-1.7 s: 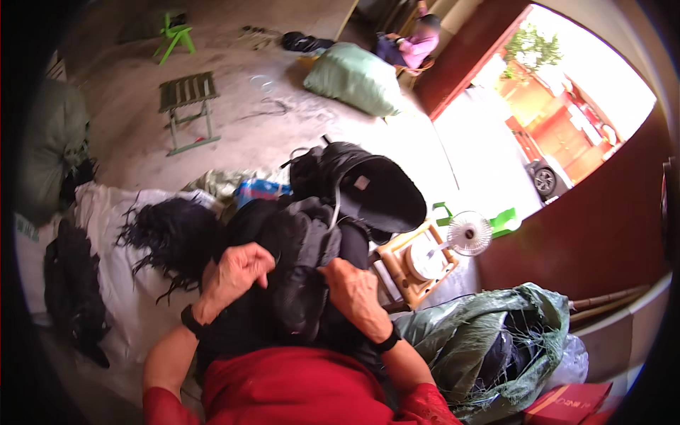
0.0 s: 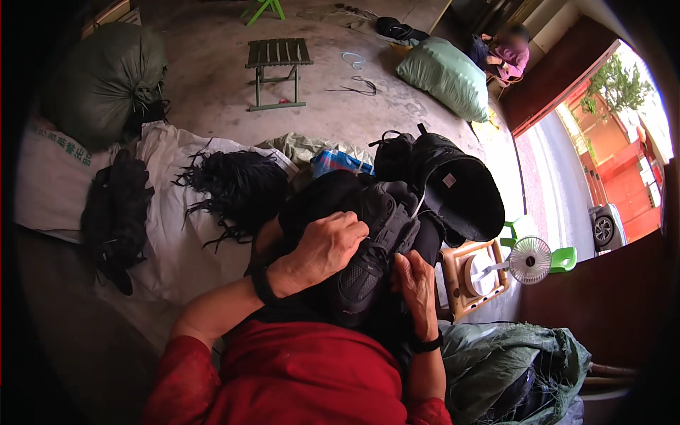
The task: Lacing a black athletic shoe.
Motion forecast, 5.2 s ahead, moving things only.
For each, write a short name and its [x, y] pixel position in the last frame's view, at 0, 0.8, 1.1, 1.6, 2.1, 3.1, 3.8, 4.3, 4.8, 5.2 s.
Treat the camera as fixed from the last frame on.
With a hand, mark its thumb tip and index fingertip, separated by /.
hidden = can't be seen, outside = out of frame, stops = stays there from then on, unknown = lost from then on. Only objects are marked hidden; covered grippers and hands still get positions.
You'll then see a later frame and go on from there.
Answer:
flat black shoelace: [378, 248] [392, 260] [382, 264] [401, 273] [410, 254] [380, 258] [396, 248] [396, 248] [395, 249] [372, 251]
left hand: [358, 236]/[363, 232] [371, 248]/[371, 243] [360, 259]/[361, 247] [374, 268]/[372, 265] [376, 270]/[373, 262] [362, 246]/[354, 242] [362, 258]/[365, 252] [334, 248]/[350, 247] [421, 224]/[435, 201] [193, 125]/[198, 119]
right hand: [397, 256]/[396, 269] [403, 274]/[408, 259] [392, 275]/[400, 266] [423, 225]/[419, 227] unknown

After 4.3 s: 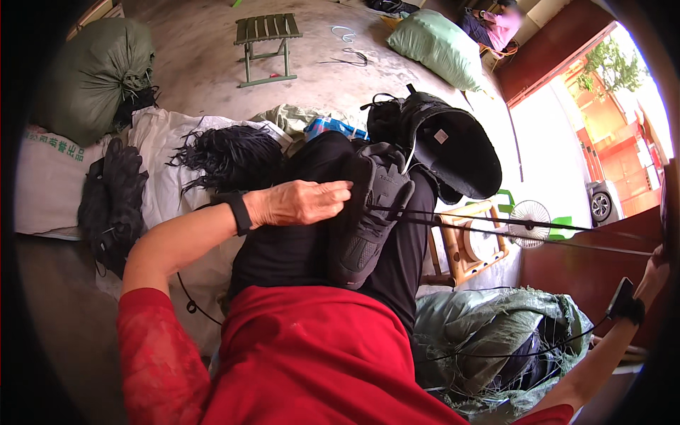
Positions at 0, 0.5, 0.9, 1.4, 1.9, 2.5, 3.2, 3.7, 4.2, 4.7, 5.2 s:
flat black shoelace: [393, 206] [392, 206] [369, 212] [377, 219] [374, 215] [373, 213] [379, 217] [379, 216] [388, 219] [404, 213] [387, 211]
left hand: [330, 206]/[346, 203] [417, 171]/[430, 149] [183, 102]/[188, 96] [194, 122]/[200, 122] [346, 219]/[355, 204] [355, 198]/[352, 196] [360, 203]/[363, 198] [361, 221]/[356, 202] [370, 229]/[372, 218] [381, 231]/[378, 216] [365, 200]/[362, 194]

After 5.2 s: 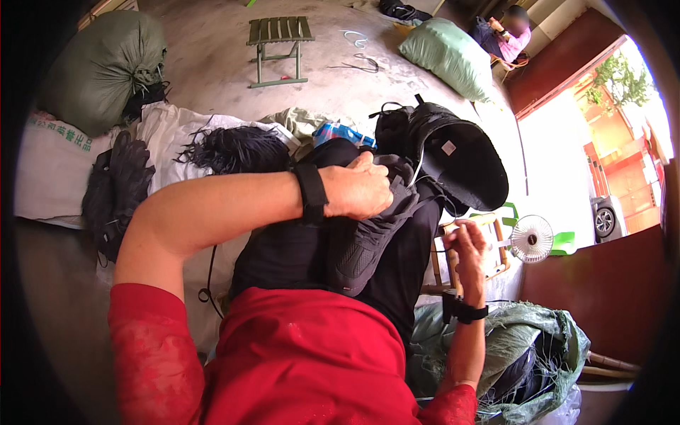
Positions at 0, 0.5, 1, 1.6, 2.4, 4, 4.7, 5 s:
flat black shoelace: [391, 220] [385, 211] [392, 227] [386, 229] [407, 219] [383, 220] [390, 221] [395, 222]
left hand: [370, 209]/[367, 202] [410, 198]/[397, 207] [373, 227]/[375, 208] [380, 209]/[380, 201] [371, 212]/[375, 208] [362, 217]/[366, 214] [339, 204]/[349, 190] [386, 212]/[393, 182]
right hand: [466, 227]/[460, 223] [395, 217]/[385, 207] [592, 231]/[588, 219] [411, 227]/[401, 221] [555, 224]/[549, 221] [393, 228]/[396, 222] [425, 226]/[418, 221] [411, 236]/[409, 227]

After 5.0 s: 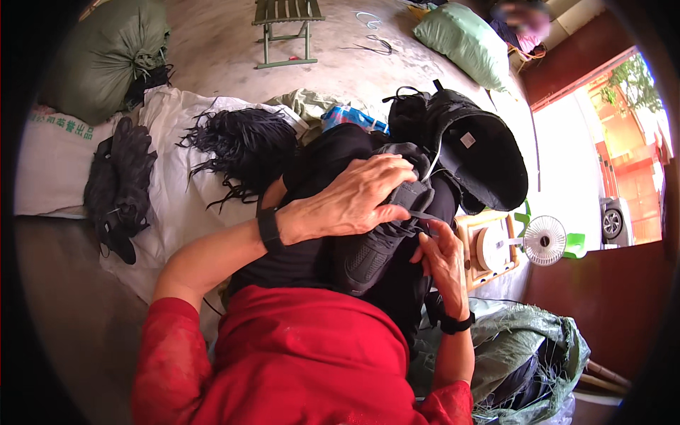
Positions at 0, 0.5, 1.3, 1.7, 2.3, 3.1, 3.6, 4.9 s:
left hand: [399, 210]/[409, 177] [380, 193]/[400, 177] [379, 213]/[402, 202] [365, 227]/[388, 221] [371, 220]/[384, 216] [350, 221]/[359, 214] [396, 196]/[410, 173] [404, 194]/[429, 172]
right hand: [424, 234]/[422, 225] [459, 210]/[460, 203] [449, 228]/[445, 219] [435, 223]/[435, 209] [406, 228]/[407, 218] [424, 221]/[423, 222] [439, 231]/[430, 227] [463, 239]/[457, 229]

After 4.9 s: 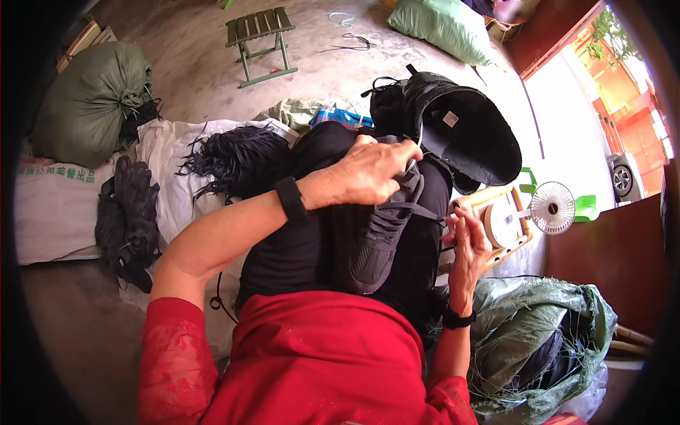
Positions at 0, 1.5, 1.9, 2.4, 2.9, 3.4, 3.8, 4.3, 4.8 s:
flat black shoelace: [397, 209] [384, 216] [382, 211] [382, 200] [375, 217] [375, 203] [390, 206] [417, 205] [347, 201]
left hand: [391, 185]/[412, 158] [408, 181]/[403, 170] [411, 177]/[399, 175] [414, 175]/[400, 179] [368, 221]/[401, 180] [181, 159]/[199, 166] [258, 187]/[258, 169] [428, 199]/[428, 193] unknown
right hand: [460, 220]/[454, 211] [398, 219]/[401, 218] [391, 209]/[401, 216] [388, 203]/[404, 215] [274, 295]/[273, 299] [353, 295]/[349, 286] [425, 227]/[413, 222] [485, 199]/[459, 196] [430, 173]/[425, 167]

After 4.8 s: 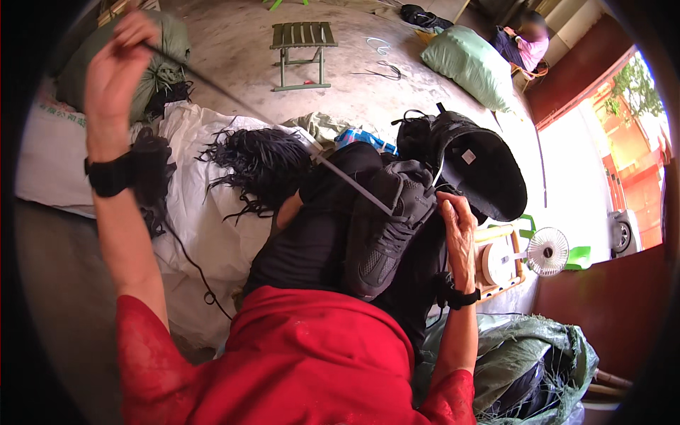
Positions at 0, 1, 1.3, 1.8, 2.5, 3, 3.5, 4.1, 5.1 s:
black athletic shoe: [388, 226] [374, 223] [374, 223] [387, 228] stops
flat black shoelace: [380, 207] [377, 211] [400, 191] [399, 232] [401, 229] [403, 236] [405, 231] [408, 230] [402, 233]
left hand: [120, 27]/[127, 11] [172, 99]/[182, 94] [286, 193]/[292, 193] [396, 223]/[401, 216] [392, 217]/[392, 218] [396, 222]/[405, 219] [405, 222]/[426, 195] [396, 230]/[421, 196] [295, 114]/[297, 111]
right hand: [444, 202]/[440, 196] [399, 138]/[380, 133] [346, 75]/[330, 60] [437, 203]/[433, 190] [430, 207]/[426, 194] [430, 207]/[424, 195] [435, 213]/[428, 197] [408, 240]/[420, 247] [543, 308]/[542, 303]

